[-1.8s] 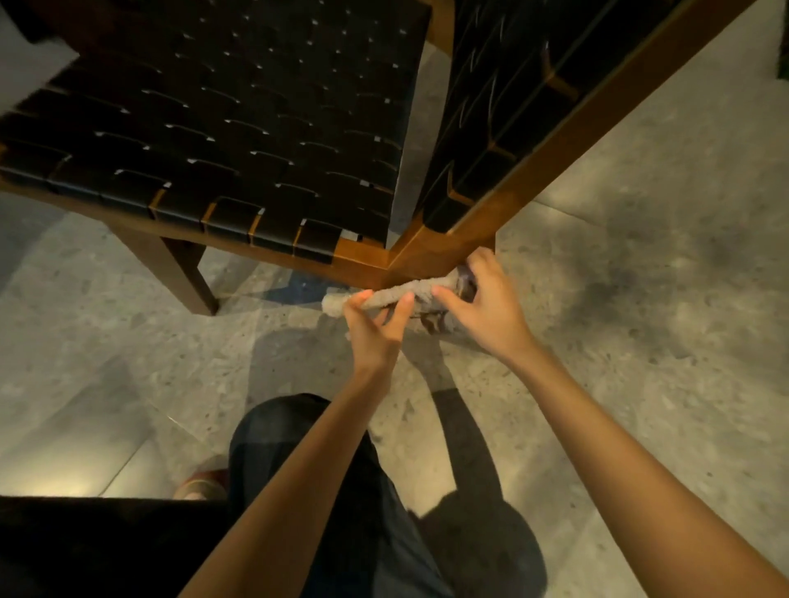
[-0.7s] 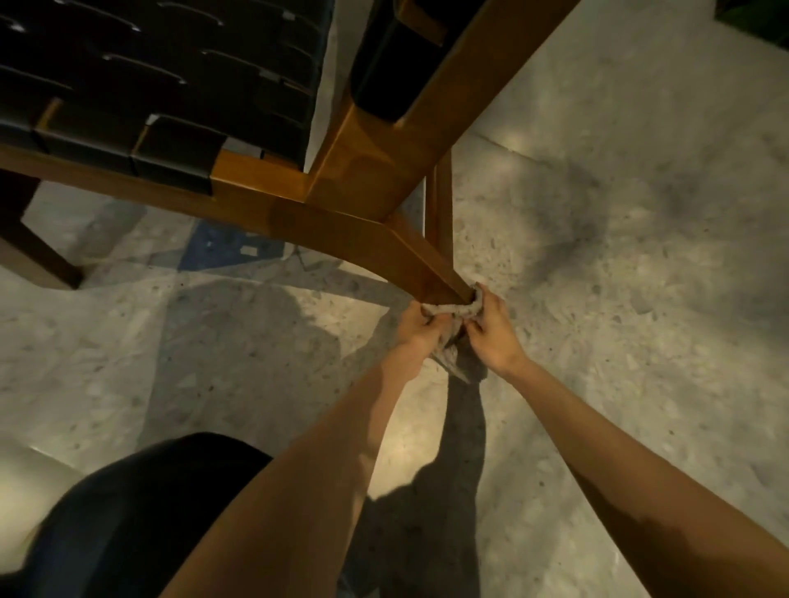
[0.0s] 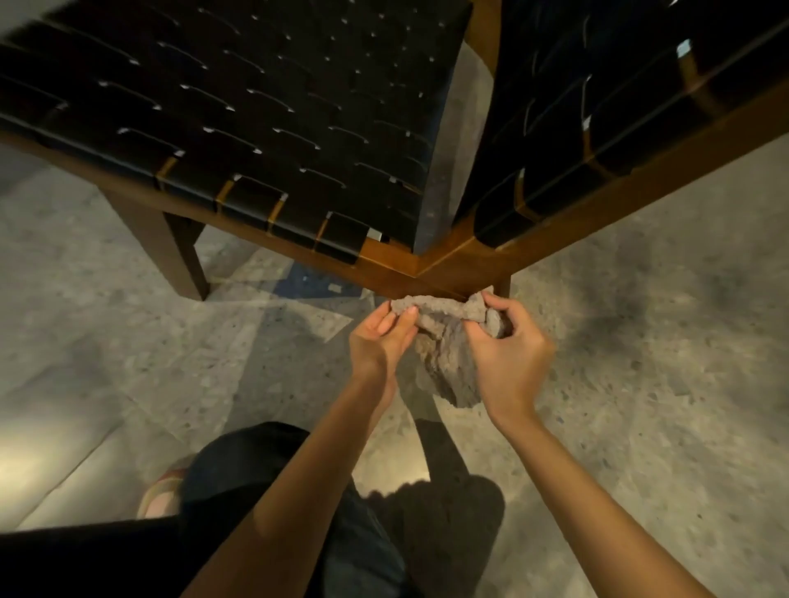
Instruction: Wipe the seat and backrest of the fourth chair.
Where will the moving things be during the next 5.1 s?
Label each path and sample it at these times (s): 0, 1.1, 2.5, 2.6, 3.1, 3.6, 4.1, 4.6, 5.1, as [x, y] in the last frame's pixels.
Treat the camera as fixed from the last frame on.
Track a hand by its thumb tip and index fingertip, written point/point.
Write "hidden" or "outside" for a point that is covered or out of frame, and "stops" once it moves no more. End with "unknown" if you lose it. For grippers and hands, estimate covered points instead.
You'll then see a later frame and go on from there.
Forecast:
gray fluffy cleaning cloth: [449, 333] [371, 283] [42, 149] [84, 164] [307, 249] [305, 269] [111, 270] [128, 228] [153, 230]
left hand: [408, 314]/[396, 300] [360, 283]/[350, 280] [61, 175]/[30, 160] [92, 193]/[70, 188] [298, 262]/[285, 265] [295, 271]/[275, 265] [62, 240]/[28, 236] [78, 195]/[51, 186] [137, 224]/[145, 196]
right hand: [467, 312]/[480, 294] [377, 261]/[367, 225] [37, 110]/outside [97, 135]/[50, 118] [336, 230]/[308, 221] [337, 259]/[317, 229] [167, 258]/[165, 260] [175, 224]/[204, 219] [158, 226]/[163, 235]

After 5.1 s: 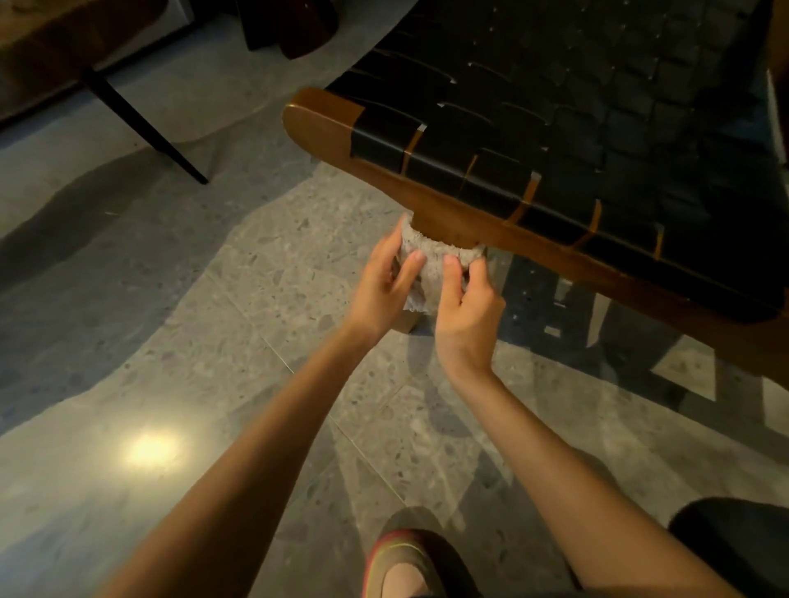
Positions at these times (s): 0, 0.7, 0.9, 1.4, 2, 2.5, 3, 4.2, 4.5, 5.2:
gray fluffy cleaning cloth: [434, 261] [402, 319] [402, 319] [428, 265] [426, 275] [407, 317] [423, 282] hidden hidden hidden
left hand: [417, 255]/[422, 225] [394, 318]/[402, 313] [394, 318]/[401, 303] [415, 264]/[408, 235] [413, 269]/[410, 239] [399, 316]/[401, 296] [417, 280]/[415, 271] unknown
right hand: [451, 258]/[445, 268] [407, 321]/[407, 326] [407, 321]/[409, 323] [442, 269]/[443, 272] [434, 275]/[443, 267] [414, 318]/[423, 297] [445, 294]/[442, 319] unknown

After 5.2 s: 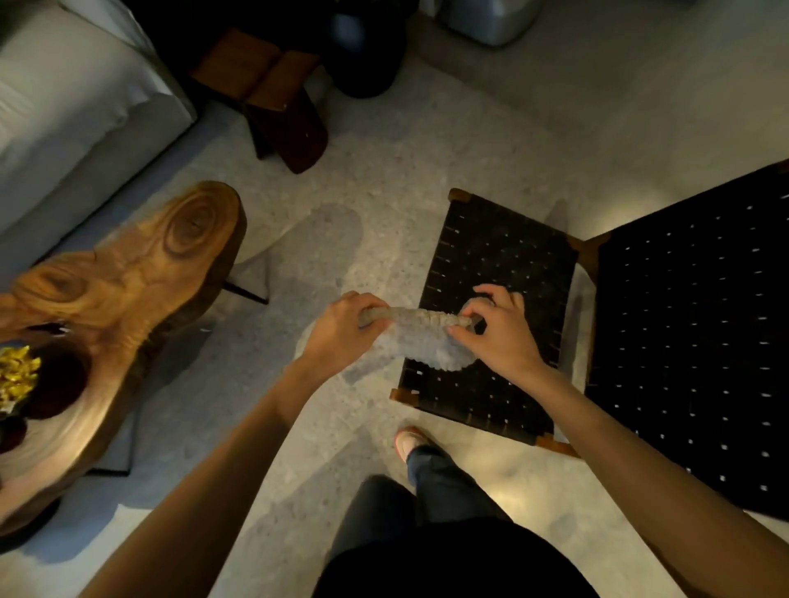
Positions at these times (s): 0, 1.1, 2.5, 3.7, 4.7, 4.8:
gray fluffy cleaning cloth: [425, 335] [320, 190] [457, 193] [459, 214] [430, 382] [430, 383]
left hand: [385, 315]/[385, 312] [332, 170]/[327, 176] [471, 175]/[477, 175] [471, 208]/[487, 211] [418, 373]/[442, 380] [419, 373]/[441, 382]
right hand: [450, 330]/[460, 321] [332, 183]/[334, 178] [467, 204]/[470, 204] [467, 233]/[468, 234] [416, 380]/[432, 408] [418, 383]/[431, 412]

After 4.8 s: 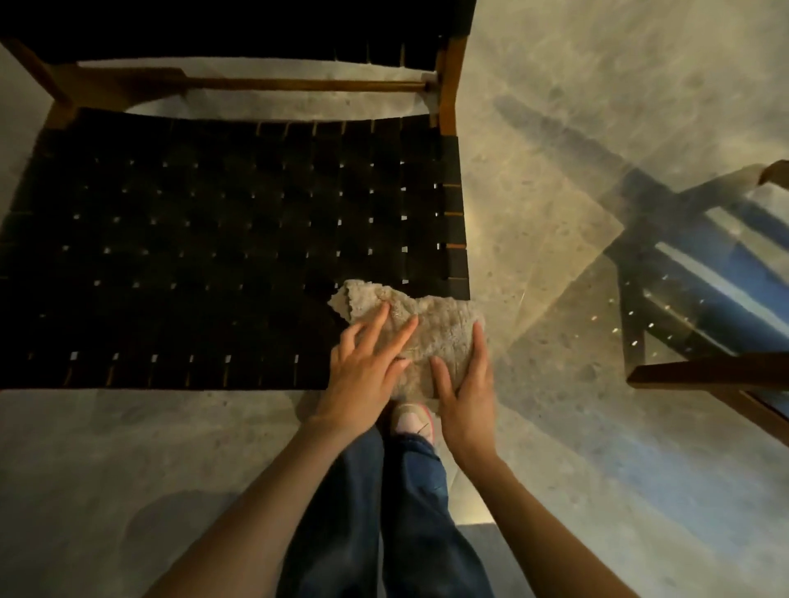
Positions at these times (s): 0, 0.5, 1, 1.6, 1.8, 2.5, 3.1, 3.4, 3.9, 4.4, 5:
gray fluffy cleaning cloth: [422, 335] [423, 330] [417, 237] [434, 329] [464, 336] hidden hidden hidden outside outside outside
left hand: [407, 359]/[415, 314] [413, 340]/[421, 292] [408, 239]/[412, 199] [420, 335]/[427, 308] [430, 339]/[439, 317] unknown
right hand: [429, 360]/[475, 319] [449, 321]/[479, 290] [450, 197]/[459, 172] [451, 320]/[460, 272] [492, 314]/[485, 274] unknown

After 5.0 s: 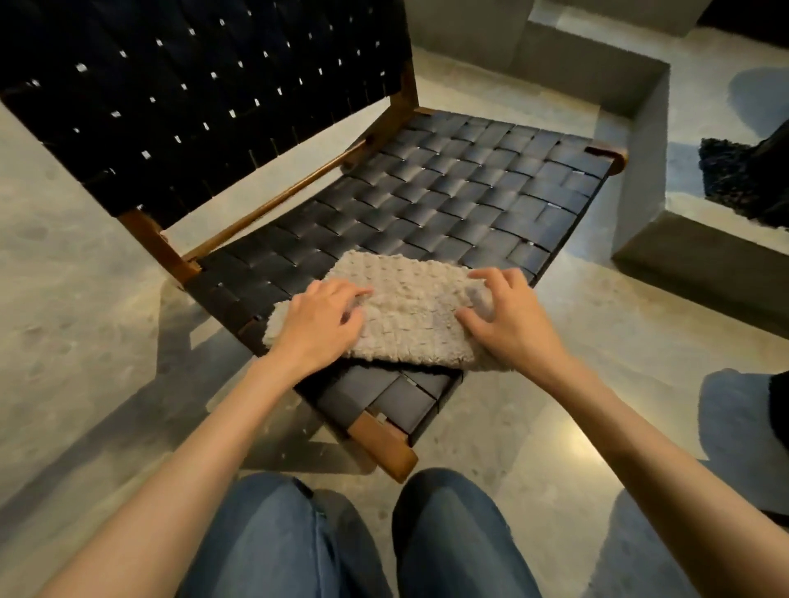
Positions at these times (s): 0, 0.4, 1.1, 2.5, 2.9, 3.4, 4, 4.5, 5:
gray fluffy cleaning cloth: [401, 311] [415, 315] [435, 304] [315, 271] [234, 254] [232, 269] [345, 382] [268, 304] [230, 250]
left hand: [362, 305]/[373, 288] [373, 266]/[355, 276] [409, 277]/[416, 257] [241, 292]/[226, 264] [221, 295]/[189, 279] [224, 317]/[203, 301] [241, 331]/[213, 309] [212, 350]/[201, 307] [226, 302]/[200, 285]
right hand: [456, 306]/[465, 278] [483, 303]/[503, 263] [507, 305]/[497, 319] [289, 301]/[296, 268] [224, 270]/[219, 241] [237, 281]/[226, 274] [363, 421]/[321, 398] [252, 319]/[239, 297] [215, 260]/[219, 242]

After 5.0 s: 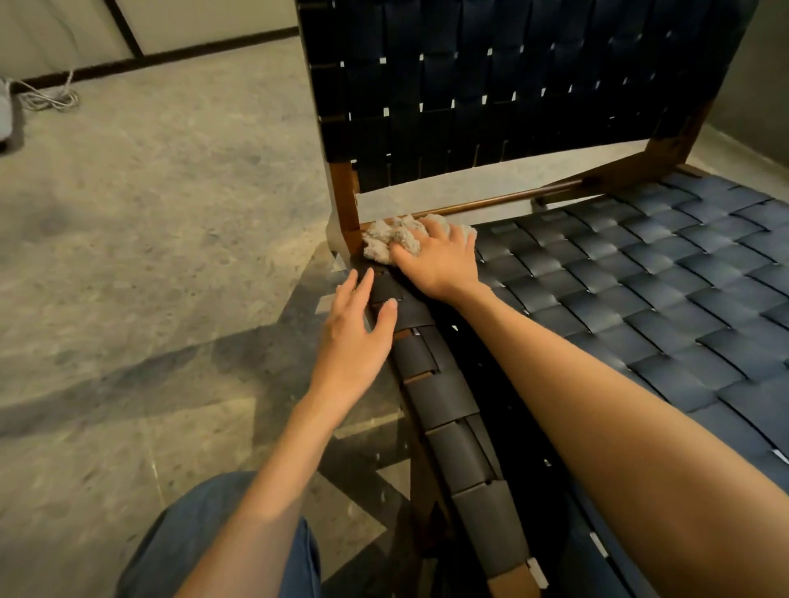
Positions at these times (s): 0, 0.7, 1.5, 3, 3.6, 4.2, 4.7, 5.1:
gray fluffy cleaning cloth: [409, 239] [484, 349] [576, 350] [700, 416] [643, 306] [575, 207] [629, 251] outside
left hand: [389, 295]/[370, 263] [399, 304]/[389, 275] [472, 311]/[459, 278] [556, 345]/[535, 307] [557, 318]/[541, 281] [555, 272]/[538, 238] [556, 271]/[538, 239] [624, 314]/[601, 279]
right hand: [392, 243]/[401, 227] [480, 379]/[460, 336] [548, 369]/[535, 329] [671, 444]/[661, 394] [614, 322]/[608, 293] [553, 216]/[563, 199] [605, 263]/[607, 241] [775, 349]/[785, 330]

